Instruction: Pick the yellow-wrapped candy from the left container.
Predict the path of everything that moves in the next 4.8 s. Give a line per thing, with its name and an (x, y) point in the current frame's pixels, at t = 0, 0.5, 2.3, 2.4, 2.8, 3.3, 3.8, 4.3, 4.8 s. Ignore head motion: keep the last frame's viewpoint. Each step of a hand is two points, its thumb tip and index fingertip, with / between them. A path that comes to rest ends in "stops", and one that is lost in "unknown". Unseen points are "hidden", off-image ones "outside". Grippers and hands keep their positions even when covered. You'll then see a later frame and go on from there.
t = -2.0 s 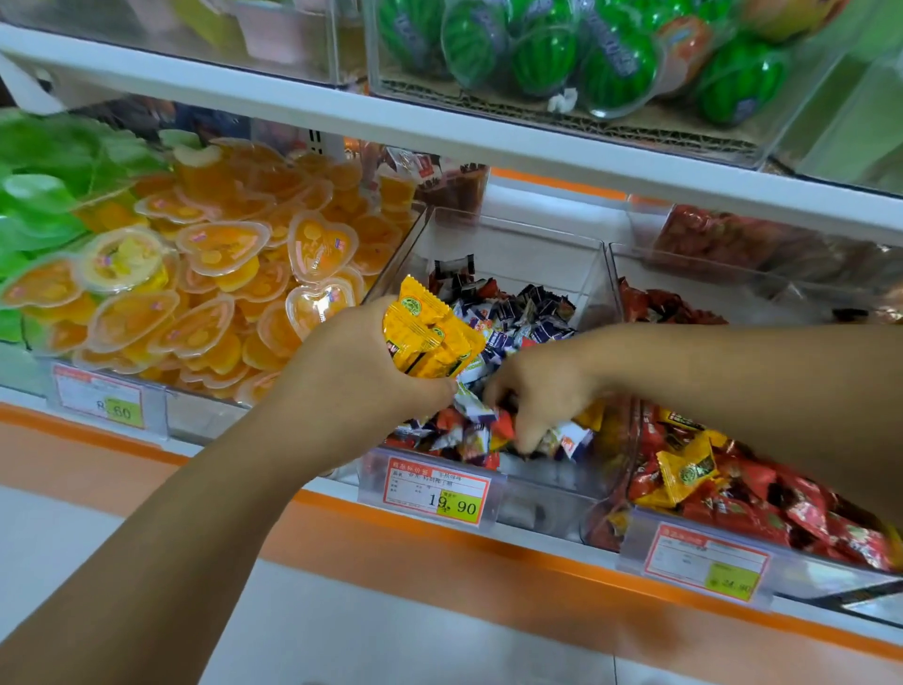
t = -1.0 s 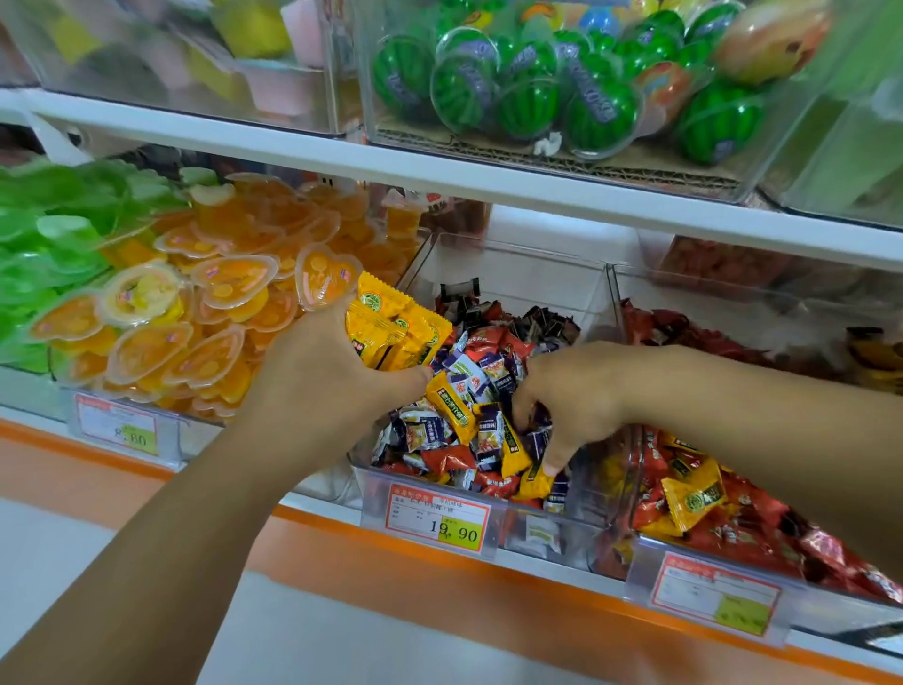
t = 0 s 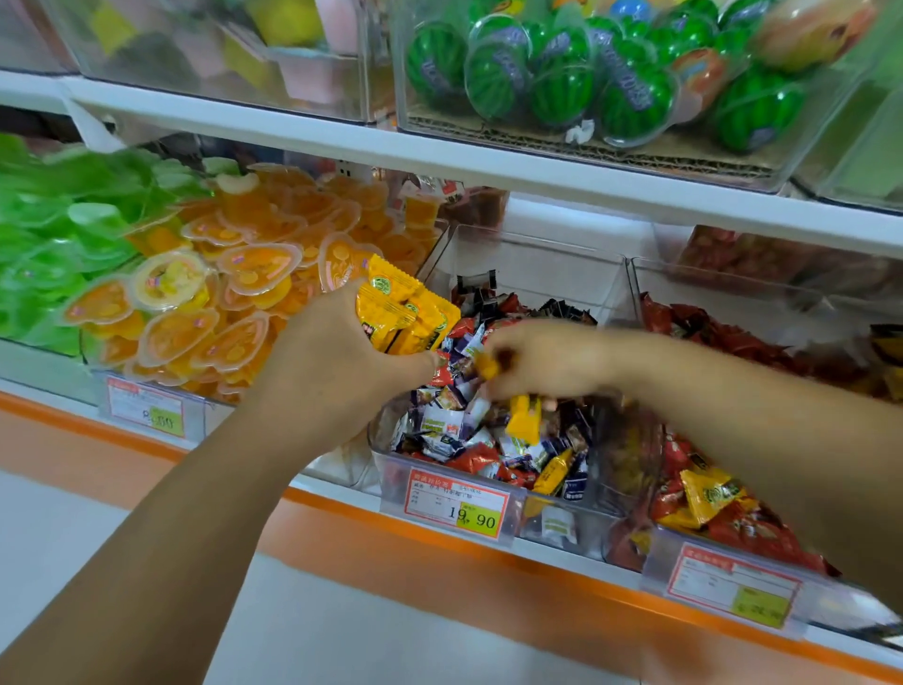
bunch of yellow-wrapped candies: (404, 309) (412, 314) hidden (558, 318) outside outside hidden hidden hidden
small bunch of yellow-wrapped candies: (505, 393) (582, 395) (623, 331) (700, 329) outside outside hidden hidden hidden
left hand: (435, 343)/(399, 303) (443, 344)/(407, 283) unknown
right hand: (477, 392)/(488, 380) (561, 407)/(558, 389) (581, 350)/(571, 302) (663, 357)/(645, 307) outside outside outside (682, 375)/(639, 349) (454, 371)/(464, 304)

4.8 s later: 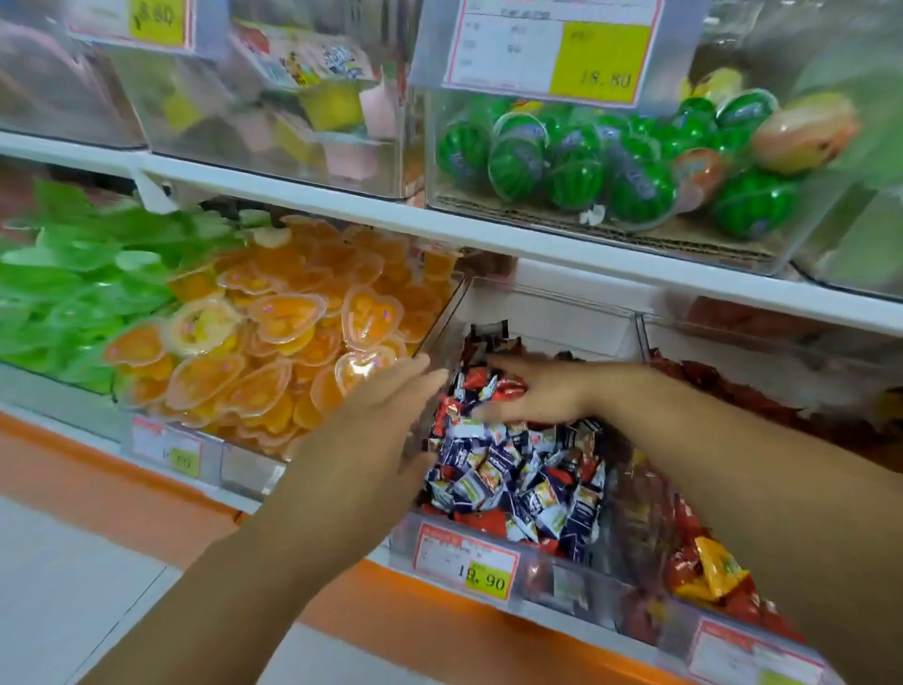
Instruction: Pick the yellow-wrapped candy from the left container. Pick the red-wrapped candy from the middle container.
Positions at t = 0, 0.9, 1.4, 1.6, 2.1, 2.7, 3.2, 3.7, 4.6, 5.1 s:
red-wrapped candy: hidden hidden hidden hidden hidden hidden hidden (511, 416) (569, 481) (531, 516)
left hand: (444, 435)/(453, 338) (436, 412)/(460, 333) (410, 410)/(446, 342) (416, 410)/(447, 342) (442, 415)/(464, 347) (421, 422)/(448, 351) (412, 422)/(451, 363) (417, 426)/(452, 364) (418, 448)/(456, 386) (411, 447)/(452, 392)
right hand: (467, 421)/(477, 352) (540, 439)/(510, 382) (497, 489)/(461, 426) (531, 398)/(517, 383) (575, 540)/(504, 436) (530, 382)/(524, 349) (537, 480)/(518, 436) (543, 427)/(522, 411) (569, 489)/(528, 487) (533, 520)/(514, 510)

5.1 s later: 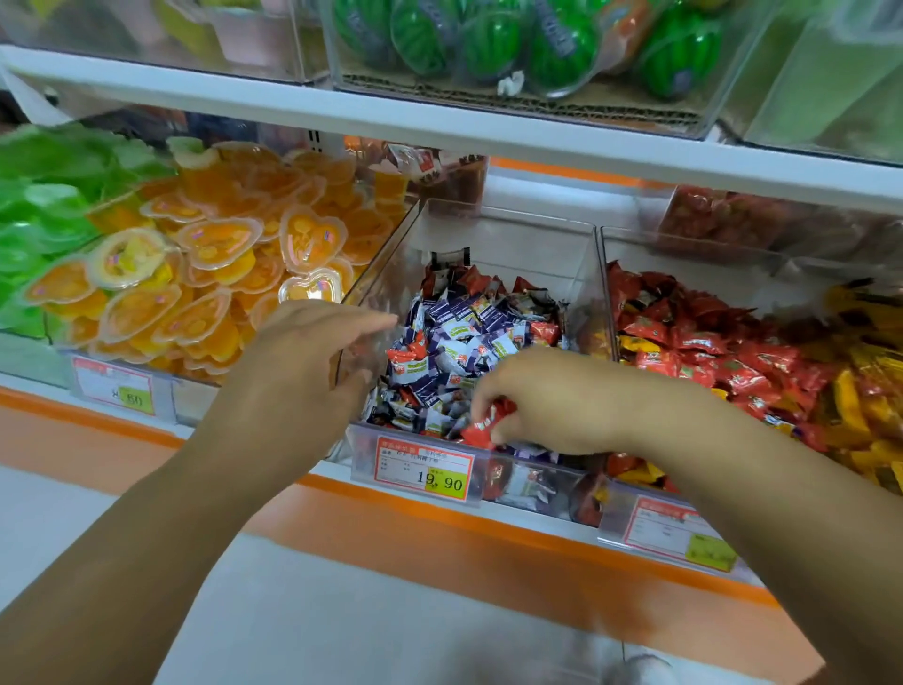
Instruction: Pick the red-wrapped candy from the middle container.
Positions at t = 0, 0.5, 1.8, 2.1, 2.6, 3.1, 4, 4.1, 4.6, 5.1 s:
red-wrapped candy: (487, 425) (700, 307) hidden hidden hidden hidden hidden hidden hidden hidden
red-wrapped candies: hidden hidden (431, 335) (471, 320) (485, 372) (473, 393) hidden hidden hidden hidden
left hand: (360, 366)/(397, 308) (386, 373)/(415, 317) (343, 379)/(370, 310) (347, 374)/(375, 305) (348, 377)/(376, 305) (350, 377)/(378, 308) (350, 386)/(382, 316) (353, 384)/(382, 313) (357, 377)/(385, 312) (349, 379)/(380, 321)
right hand: (487, 428)/(470, 422) (679, 316)/(667, 289) (433, 336)/(419, 329) (464, 318)/(465, 312) (471, 385)/(450, 379) (465, 410)/(445, 395) (645, 316)/(641, 308) (612, 290)/(603, 287) (468, 422)/(420, 396) (464, 363)/(454, 329)

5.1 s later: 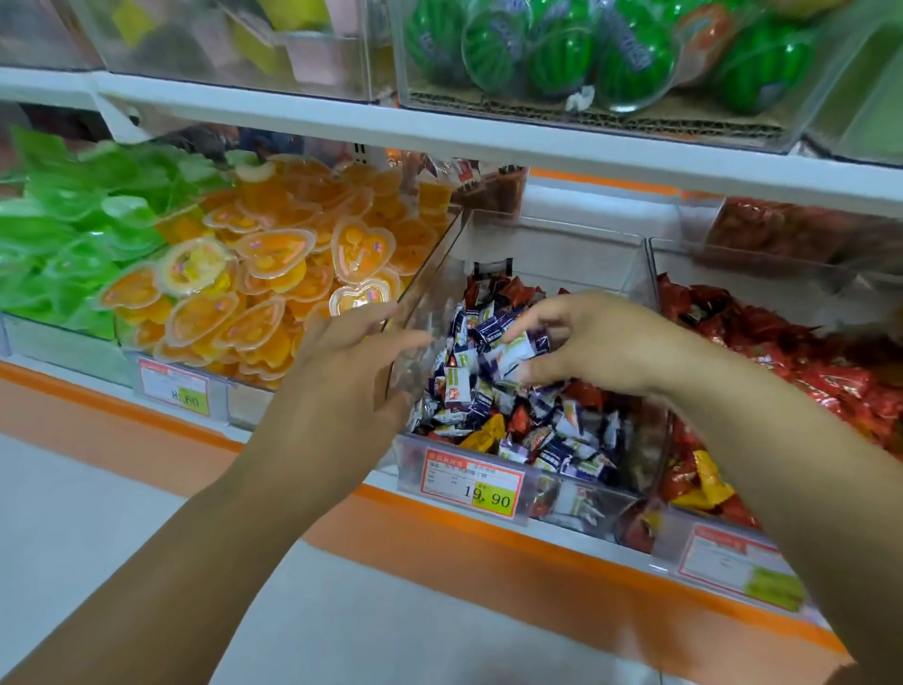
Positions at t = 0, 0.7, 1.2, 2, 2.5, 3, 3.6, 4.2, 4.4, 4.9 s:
yellow-wrapped candy: (484, 435) (496, 361) (375, 317) (372, 329) (400, 343) (384, 350) (366, 350) (371, 349) (359, 352) (381, 352)
red-wrapped candy: hidden hidden hidden (430, 409) (656, 282) hidden hidden hidden hidden hidden
red-wrapped candies: hidden hidden hidden hidden hidden hidden (446, 417) (455, 411) (447, 418) (508, 354)
left hand: (396, 388)/(429, 331) (430, 370)/(450, 334) (408, 326)/(377, 366) (398, 332)/(361, 352) (431, 341)/(390, 364) (428, 349)/(375, 372) (407, 348)/(359, 368) (416, 345)/(363, 369) (406, 348)/(348, 373) (423, 354)/(376, 373)
right hand: (510, 375)/(499, 340) (499, 375)/(506, 357) (467, 387)/(456, 395) (423, 427)/(418, 434) (627, 303)/(621, 284) (560, 328)/(539, 327) (420, 442)/(416, 433) (470, 412)/(442, 387) (455, 427)/(422, 398) (484, 369)/(476, 352)

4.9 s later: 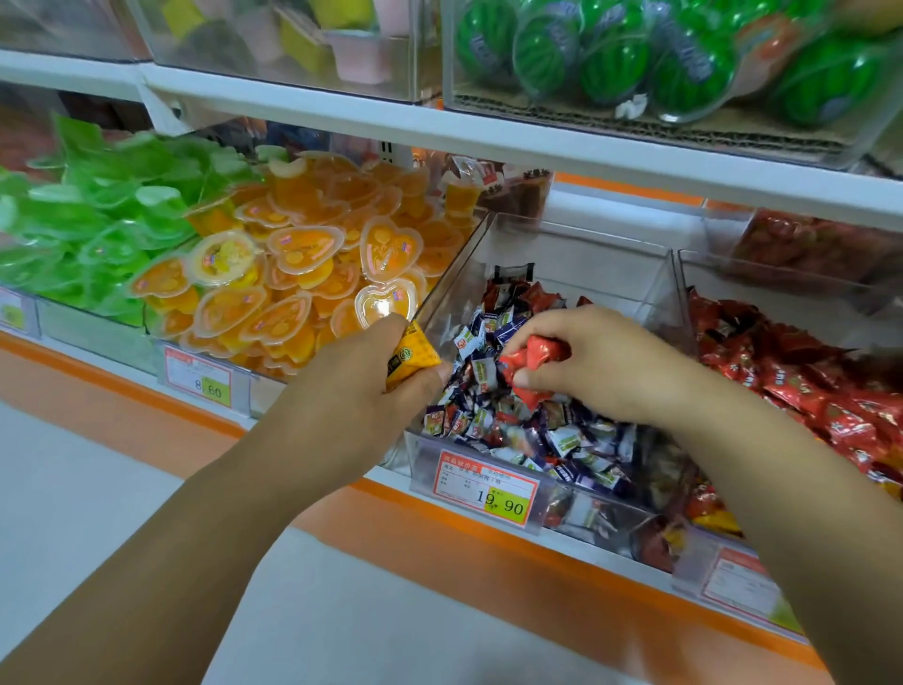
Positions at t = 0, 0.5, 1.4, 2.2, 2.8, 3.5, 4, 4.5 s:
yellow-wrapped candy: (411, 354) (459, 370) (404, 362) (395, 364) (397, 361) (402, 364) stops
red-wrapped candies: (533, 362) (796, 317) hidden hidden hidden hidden hidden hidden
red-wrapped candy: hidden hidden hidden hidden (495, 416) (509, 431) (480, 378) (475, 386)
left hand: (449, 358)/(402, 375) (500, 374)/(450, 387) (443, 366)/(393, 386) (429, 366)/(382, 385) (434, 364)/(388, 384) (440, 368)/(388, 386) (436, 366)/(390, 385) (445, 366)/(397, 380)
right hand: (507, 376)/(500, 358) (764, 335)/(741, 301) (522, 423)/(481, 421) (486, 427)/(442, 412) (483, 432)/(479, 420) (511, 440)/(478, 423) (476, 391)/(481, 363) (470, 386)/(461, 385)

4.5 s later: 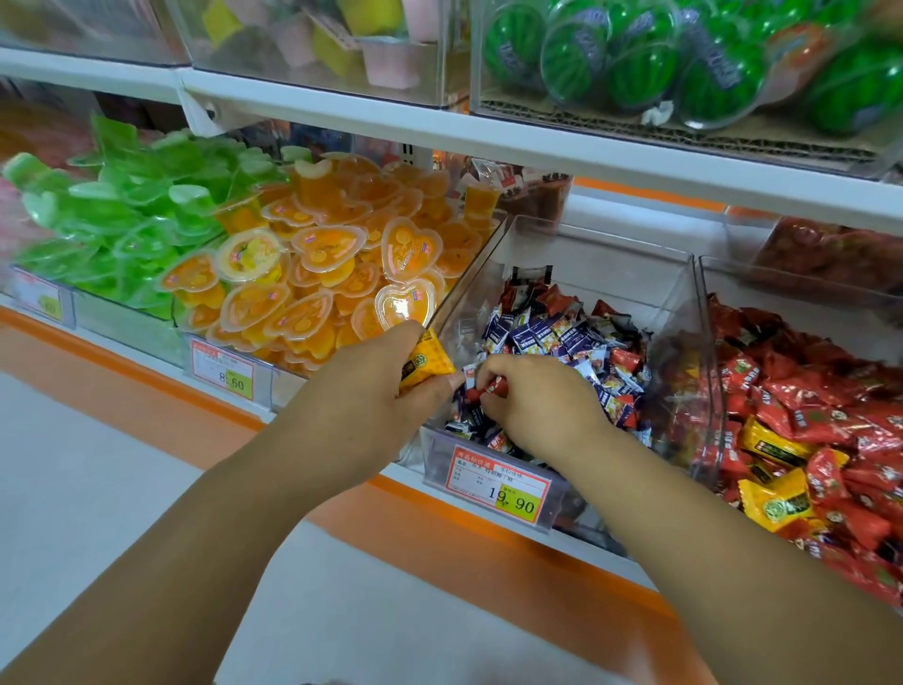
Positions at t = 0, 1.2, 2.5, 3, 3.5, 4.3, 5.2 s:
yellow-wrapped candy: (425, 362) (519, 381) (412, 357) (401, 358) (435, 359) (450, 354) (435, 353)
red-wrapped candy: hidden hidden (509, 357) (506, 345) (534, 359) (687, 314) hidden
left hand: (462, 367)/(415, 378) (557, 396)/(515, 405) (449, 357)/(397, 373) (442, 360)/(385, 375) (470, 366)/(420, 382) (484, 360)/(440, 374) (473, 357)/(428, 373)
right hand: (484, 387)/(476, 386) (757, 378)/(749, 328) (514, 341)/(499, 334) (523, 351)/(497, 333) (540, 365)/(540, 343) (671, 322)/(663, 300) (565, 286)/(566, 285)

